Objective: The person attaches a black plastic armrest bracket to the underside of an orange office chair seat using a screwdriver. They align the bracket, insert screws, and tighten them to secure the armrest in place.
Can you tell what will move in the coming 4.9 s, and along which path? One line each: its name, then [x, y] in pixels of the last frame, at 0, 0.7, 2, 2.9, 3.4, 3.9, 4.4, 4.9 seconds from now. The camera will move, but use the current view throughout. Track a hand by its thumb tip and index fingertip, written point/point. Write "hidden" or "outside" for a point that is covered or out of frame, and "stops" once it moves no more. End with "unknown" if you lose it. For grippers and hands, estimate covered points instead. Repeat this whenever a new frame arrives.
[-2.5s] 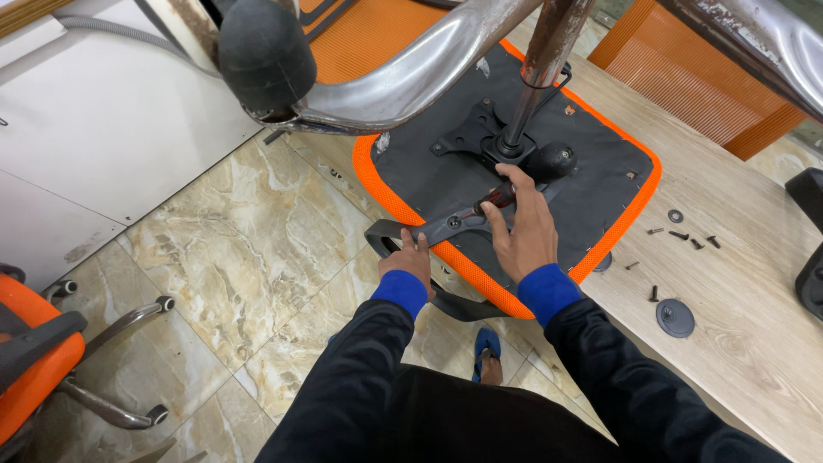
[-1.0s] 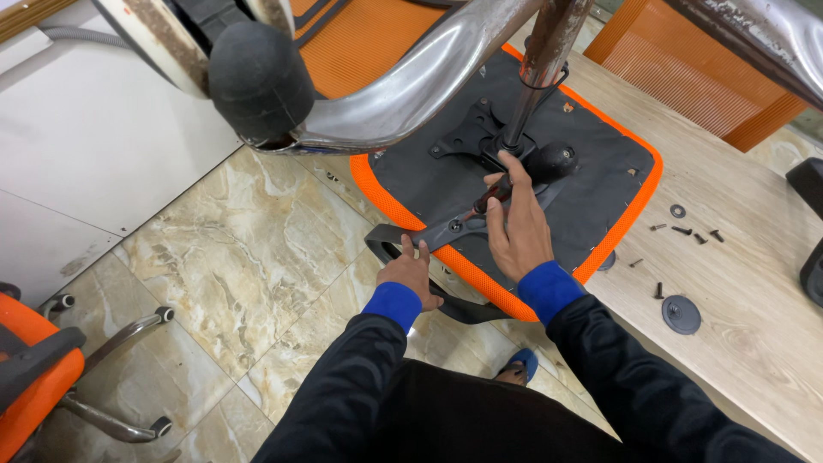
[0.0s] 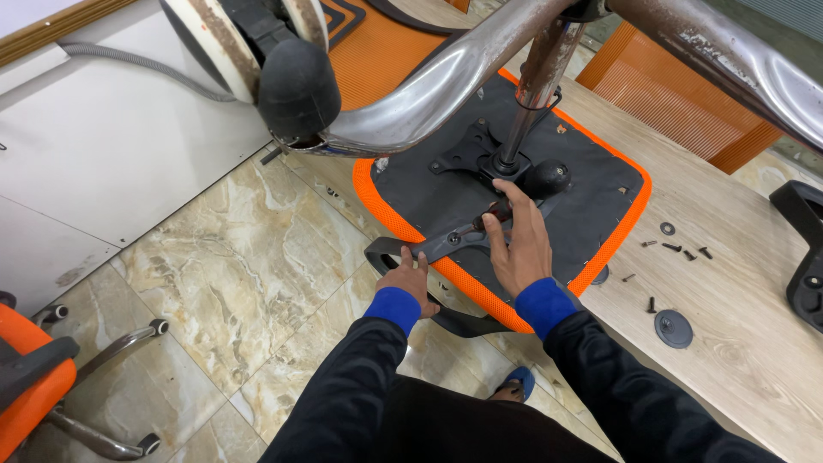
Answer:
screwdriver with dark red and black handle: [492, 213] [496, 210] [498, 211] [500, 212] [496, 217] [487, 196] [487, 195] [498, 204]
right hand: [490, 215]/[502, 181] [494, 214]/[508, 176] [500, 210]/[517, 168] [503, 222]/[524, 173] [495, 221]/[509, 182] [480, 186]/[491, 150] [473, 186]/[487, 151] [494, 202]/[511, 164]

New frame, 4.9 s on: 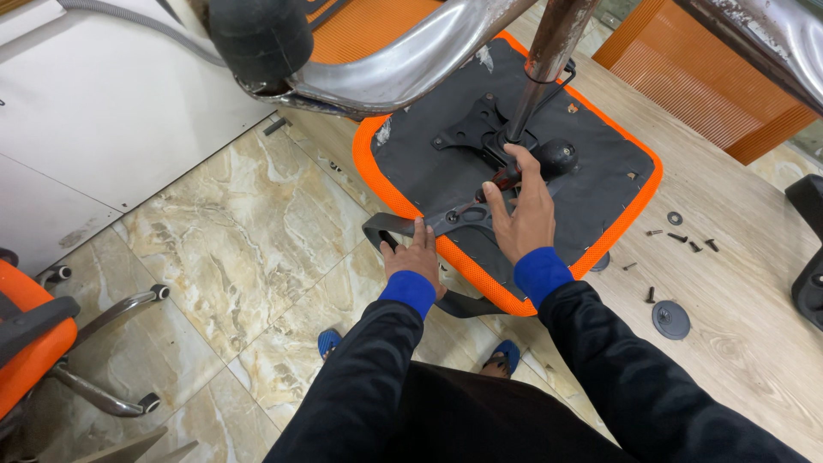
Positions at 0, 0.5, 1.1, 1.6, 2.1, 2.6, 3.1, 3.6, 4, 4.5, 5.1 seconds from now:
left hand: [440, 295]/[426, 225] [441, 294]/[426, 225] [438, 295]/[426, 226] [438, 285]/[424, 227] [424, 275]/[425, 228] [426, 263]/[426, 227] [428, 277]/[426, 227] [426, 281]/[429, 227] [430, 286]/[429, 226] [430, 292]/[428, 227] [433, 296]/[427, 228]

